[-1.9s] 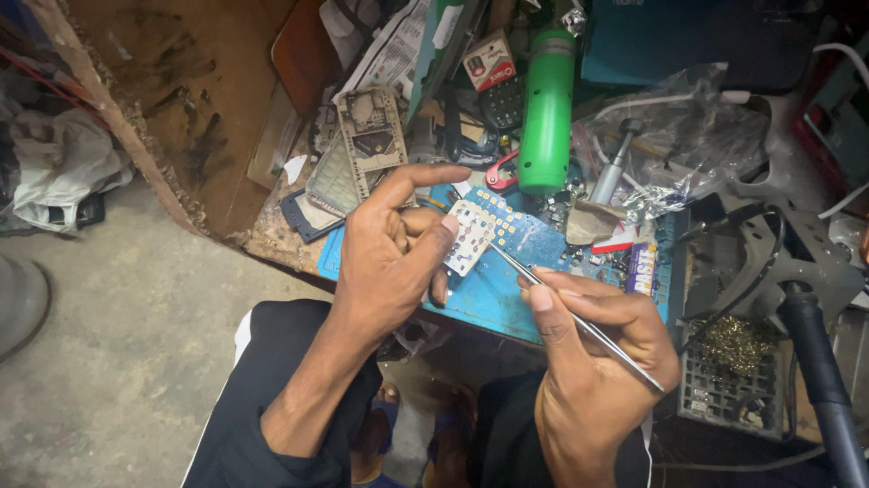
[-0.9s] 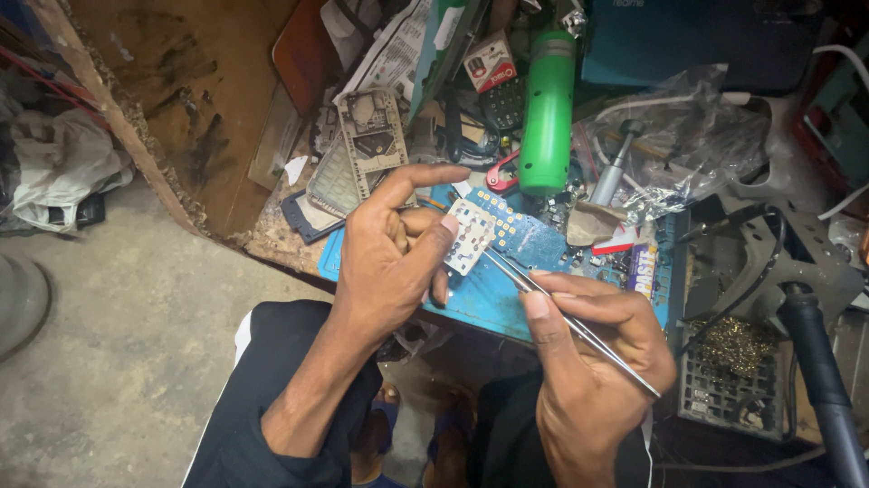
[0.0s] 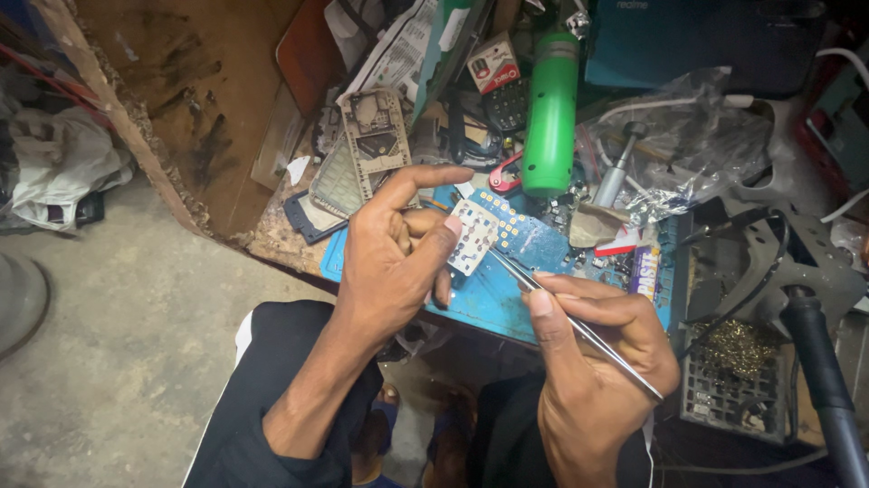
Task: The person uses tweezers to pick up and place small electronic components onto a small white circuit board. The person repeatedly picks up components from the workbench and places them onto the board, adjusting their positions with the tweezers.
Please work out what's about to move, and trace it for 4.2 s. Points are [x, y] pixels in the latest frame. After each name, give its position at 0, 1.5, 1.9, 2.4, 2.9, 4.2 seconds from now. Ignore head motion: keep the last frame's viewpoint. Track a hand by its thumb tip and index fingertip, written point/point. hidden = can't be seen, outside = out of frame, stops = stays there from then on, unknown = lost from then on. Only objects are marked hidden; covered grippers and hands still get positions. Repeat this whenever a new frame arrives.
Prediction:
left hand: [457, 228]/[465, 178] [458, 230]/[468, 180] [462, 227]/[471, 180] [465, 222]/[478, 196] stops

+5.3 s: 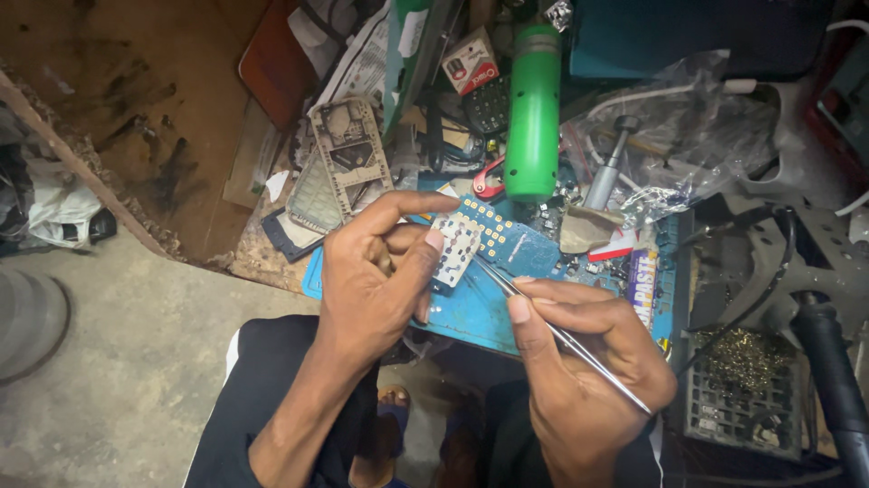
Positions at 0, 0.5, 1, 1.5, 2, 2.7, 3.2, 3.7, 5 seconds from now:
metal tweezers: [562, 333] [563, 335] [562, 335] [561, 333] [562, 327] [565, 329] [560, 330] [559, 328] [567, 363]
small white keypad circuit board: [454, 248] [454, 249] [455, 249] [456, 247] [458, 243] [460, 243] [458, 246] [457, 247] [384, 227]
left hand: [441, 238]/[453, 207] [440, 238]/[454, 207] [442, 238]/[453, 208] [443, 233]/[455, 203] [446, 230]/[455, 203] [447, 230]/[458, 203] [447, 234]/[453, 205] [444, 234]/[453, 206] [360, 222]/[368, 187]
right hand: [518, 304]/[546, 309] [518, 303]/[545, 309] [519, 303]/[545, 311] [515, 303]/[539, 308] [519, 299]/[545, 303] [518, 300]/[545, 305] [515, 302]/[541, 307] [515, 299]/[541, 304] [525, 330]/[541, 325]

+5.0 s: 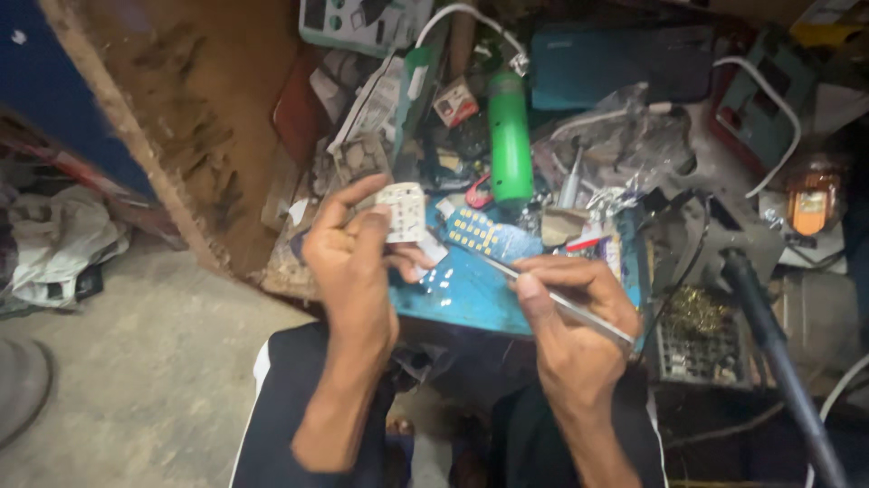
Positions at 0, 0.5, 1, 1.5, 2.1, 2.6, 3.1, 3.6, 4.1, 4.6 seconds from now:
metal tweezers: [559, 301] [551, 288] [545, 281] [546, 275] [546, 269] [538, 266] stops
small white keypad circuit board: [401, 213] [421, 221] [424, 217] [432, 218] [442, 222] stops
left hand: [382, 209]/[385, 182] [405, 209]/[411, 185] [410, 207]/[416, 184] [420, 210]/[425, 185] [428, 214]/[433, 187] stops
right hand: [525, 279]/[536, 275] [524, 262]/[534, 263] [516, 253]/[525, 257] [517, 249]/[525, 252] [523, 249]/[534, 252] [510, 247]/[522, 244] stops

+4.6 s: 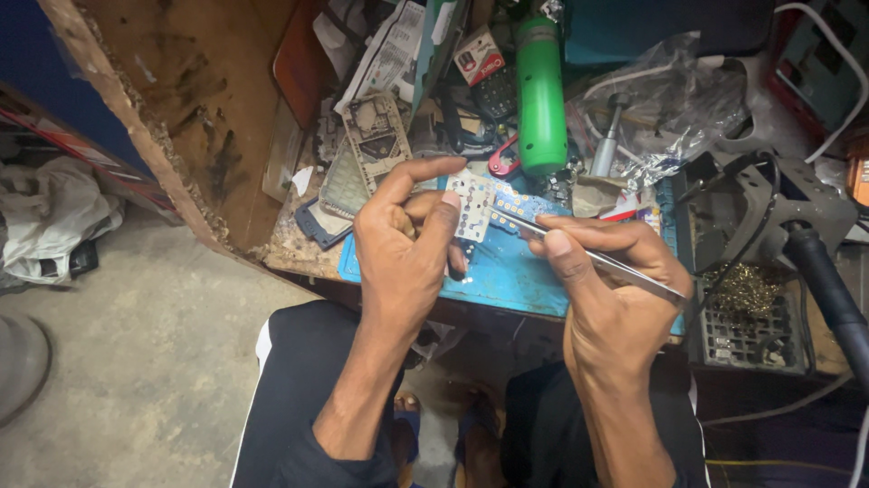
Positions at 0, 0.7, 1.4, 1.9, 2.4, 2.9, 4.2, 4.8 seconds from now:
metal tweezers: [588, 255] [590, 256] [574, 253] [575, 280] [560, 281] stops
small white keypad circuit board: [468, 207] [469, 207] [427, 227] [413, 255] [422, 247] stops
left hand: [456, 198]/[461, 167] [457, 198]/[462, 168] [410, 221]/[413, 184] [396, 245]/[404, 217] [409, 233]/[414, 204] stops
right hand: [554, 238]/[570, 234] [557, 238]/[570, 234] [556, 244]/[573, 237] [534, 268]/[548, 263] [521, 270]/[531, 264] stops

